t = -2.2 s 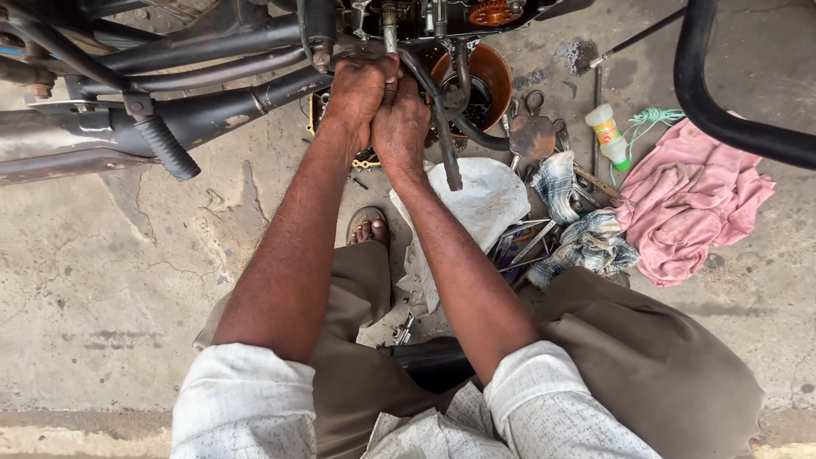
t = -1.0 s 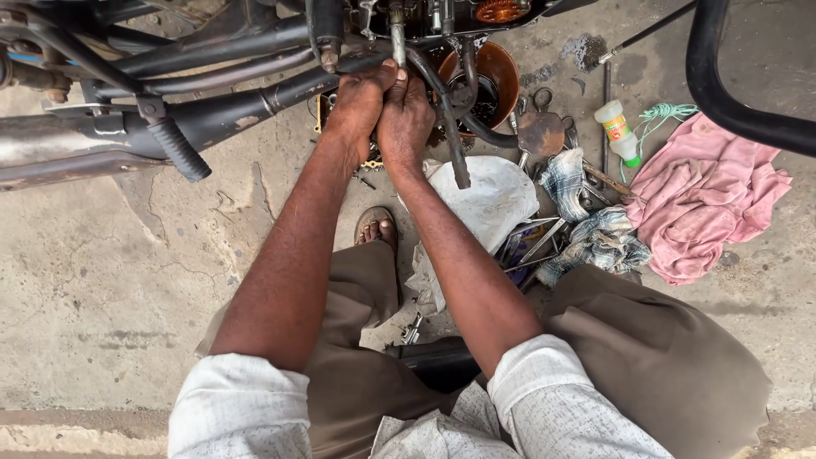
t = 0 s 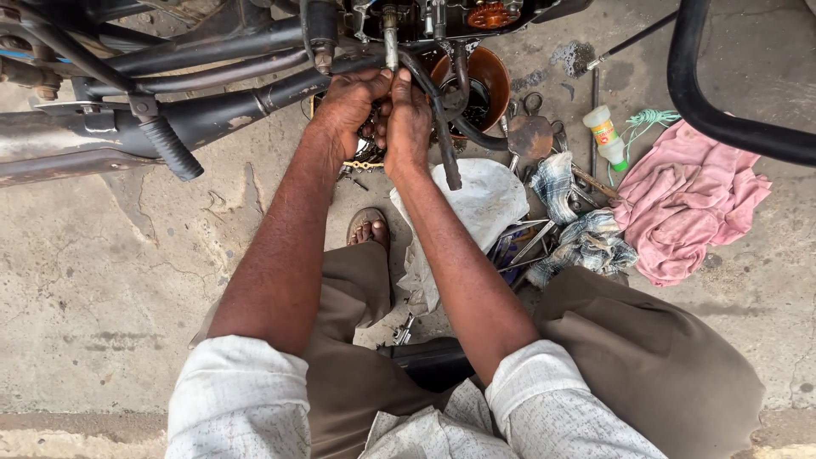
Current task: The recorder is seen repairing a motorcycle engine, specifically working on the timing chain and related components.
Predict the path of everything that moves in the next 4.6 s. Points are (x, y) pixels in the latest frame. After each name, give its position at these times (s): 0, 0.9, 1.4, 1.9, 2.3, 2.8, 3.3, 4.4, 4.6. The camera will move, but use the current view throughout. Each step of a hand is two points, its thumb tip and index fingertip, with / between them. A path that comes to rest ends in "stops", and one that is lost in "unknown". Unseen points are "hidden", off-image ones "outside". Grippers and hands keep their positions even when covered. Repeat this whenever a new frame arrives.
timing chain: hidden hidden hidden (400, 205) (465, 225) (484, 251) (529, 293) (615, 242) (609, 219)
left hand: (392, 71)/(401, 85) (394, 66)/(407, 92) (370, 71)/(370, 91) (377, 181)/(384, 163) (423, 224)/(424, 176) (389, 245)/(389, 194) (429, 284)/(436, 273) (447, 288)/(447, 266) (414, 278)/(416, 253)
right hand: (403, 74)/(382, 96) (425, 79)/(412, 88) (396, 117)/(399, 110) (397, 221)/(408, 215) (510, 243)/(515, 227) (577, 264)/(583, 247) (647, 280)/(646, 278) (649, 203)/(638, 206) (641, 215)/(637, 217)

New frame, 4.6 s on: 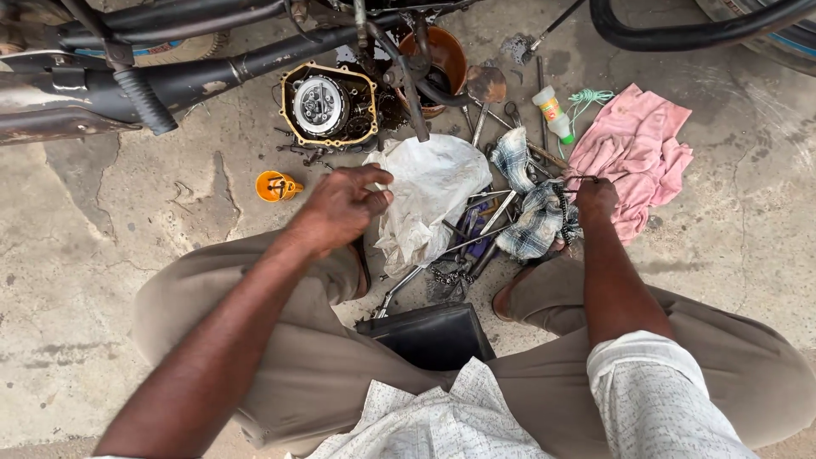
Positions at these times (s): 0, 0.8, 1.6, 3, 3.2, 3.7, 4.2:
small silver metal pin: hidden hidden hidden (122, 130) (121, 127) (153, 122) hidden
left hand: (391, 199)/(391, 183) (244, 156)/(246, 143) (294, 227)/(291, 187) (130, 154)/(104, 123) (133, 159)/(99, 122) (151, 136)/(141, 110) (168, 109)/(173, 81)
right hand: (587, 181)/(584, 185) (384, 159)/(385, 153) (308, 90)/(306, 69) (310, 107)/(304, 96) (307, 108)/(301, 96) (318, 105)/(313, 96) (334, 94)/(335, 82)

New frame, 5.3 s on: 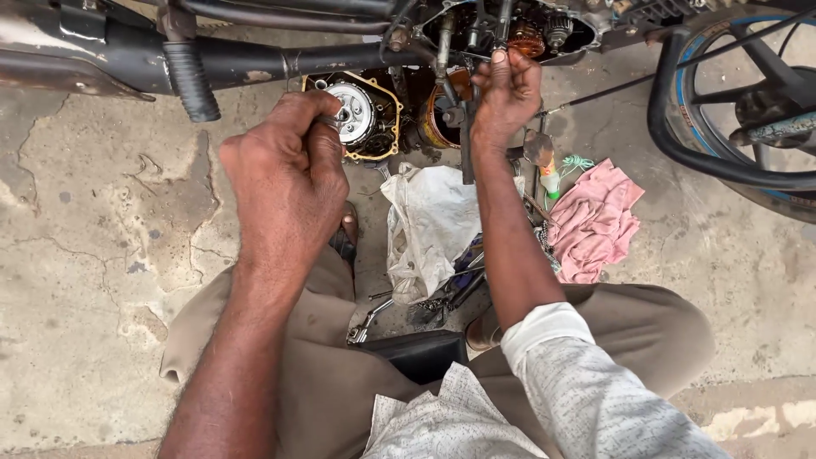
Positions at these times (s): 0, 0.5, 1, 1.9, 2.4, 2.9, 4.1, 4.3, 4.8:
left hand: (321, 120)/(337, 104) (319, 121)/(335, 104) (317, 123)/(333, 105) (325, 125)/(340, 104) (327, 124)/(343, 103) (329, 124)/(344, 102) (331, 129)/(343, 105) stops
right hand: (499, 55)/(505, 53) (488, 59)/(502, 50) (496, 48)/(485, 55) (502, 53)/(494, 53) (499, 55)/(502, 48) (496, 51)/(504, 38) (505, 38)/(482, 52) (509, 45)/(482, 55) (504, 43)/(484, 47)

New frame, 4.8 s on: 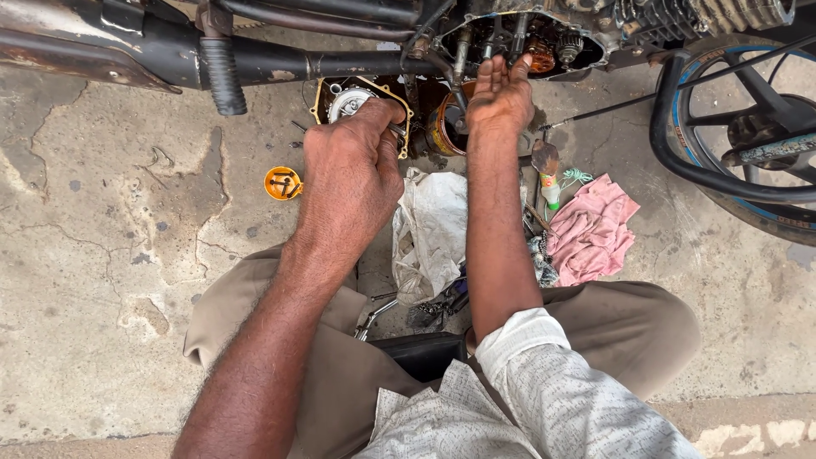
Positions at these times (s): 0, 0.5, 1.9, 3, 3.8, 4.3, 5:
small silver metal pin: (396, 129) (398, 128) (407, 133) (418, 130) hidden hidden hidden
left hand: (389, 132)/(400, 111) (384, 132)/(399, 109) (392, 139)/(406, 112) (402, 139)/(414, 113) (427, 137)/(443, 116) (426, 144)/(446, 118) (372, 105)/(389, 91)
right hand: (531, 58)/(511, 62) (511, 61)/(514, 59) (510, 58)/(515, 59) (509, 65)/(504, 51) (489, 113)/(476, 106) (500, 109)/(493, 101) (490, 121)/(476, 115)

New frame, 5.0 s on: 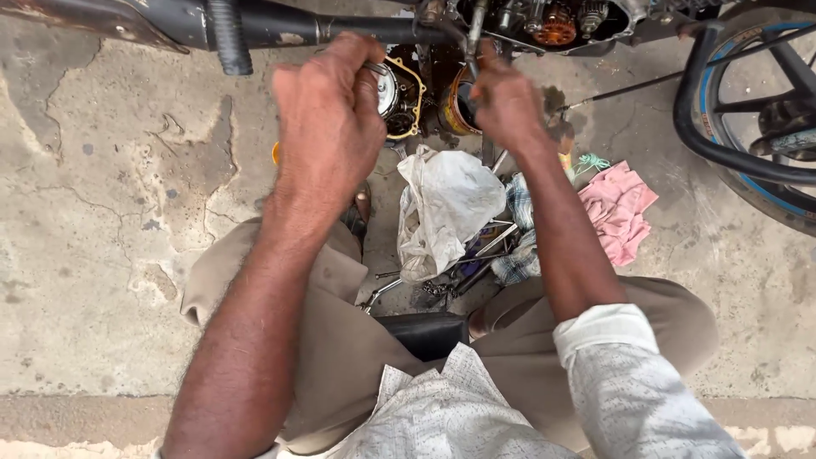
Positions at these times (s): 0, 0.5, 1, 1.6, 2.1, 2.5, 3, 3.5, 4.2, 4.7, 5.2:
toothed metal cam sprocket: hidden hidden hidden hidden hidden hidden hidden hidden (406, 107) (375, 70) (383, 34)
left hand: (363, 64)/(381, 49) (366, 72)/(381, 51) (379, 68)/(396, 48) (425, 88)/(437, 68) (342, 71)/(354, 47) (345, 101)/(349, 49) (351, 100)/(350, 37) (346, 98)/(350, 37) (343, 104)/(350, 65) (359, 95)/(349, 90) (367, 60)/(357, 59)
right hand: (497, 96)/(482, 90) (498, 86)/(486, 84) (495, 83)/(483, 79) (492, 113)/(481, 103) (412, 134)/(411, 125) (409, 112)/(416, 104) (415, 86)/(411, 89) (416, 109)/(414, 111) (418, 103)/(420, 101) (411, 126)/(426, 125) (405, 140)/(430, 121)

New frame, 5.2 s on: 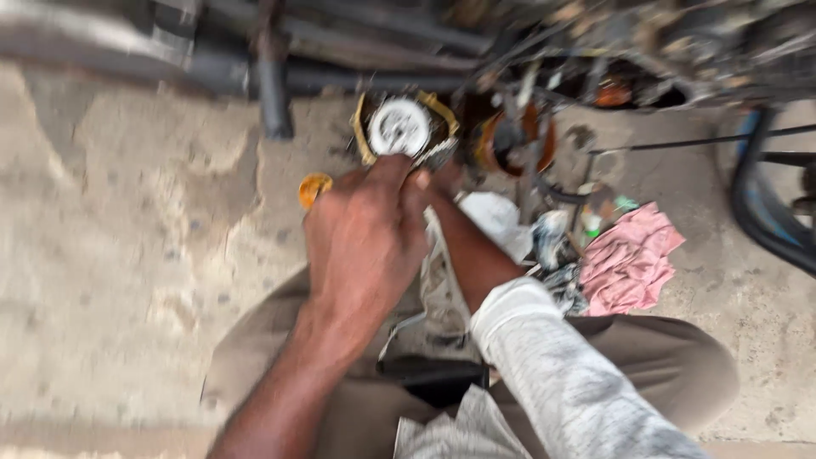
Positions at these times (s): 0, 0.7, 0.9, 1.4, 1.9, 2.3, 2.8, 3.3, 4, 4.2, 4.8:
toothed metal cam sprocket: (436, 153) (533, 213) (576, 210) (570, 190) (578, 185) (583, 189) (671, 236) outside outside outside outside
left hand: (416, 179)/(406, 177) (518, 220)/(504, 205) (564, 224)/(551, 207) (564, 199)/(554, 179) (569, 189)/(561, 170) (575, 196)/(573, 175) (650, 234)/(648, 242) outside outside outside outside
right hand: (421, 170)/(447, 152) (760, 198)/(774, 202) outside outside outside outside (719, 254)/(734, 227) outside outside outside outside

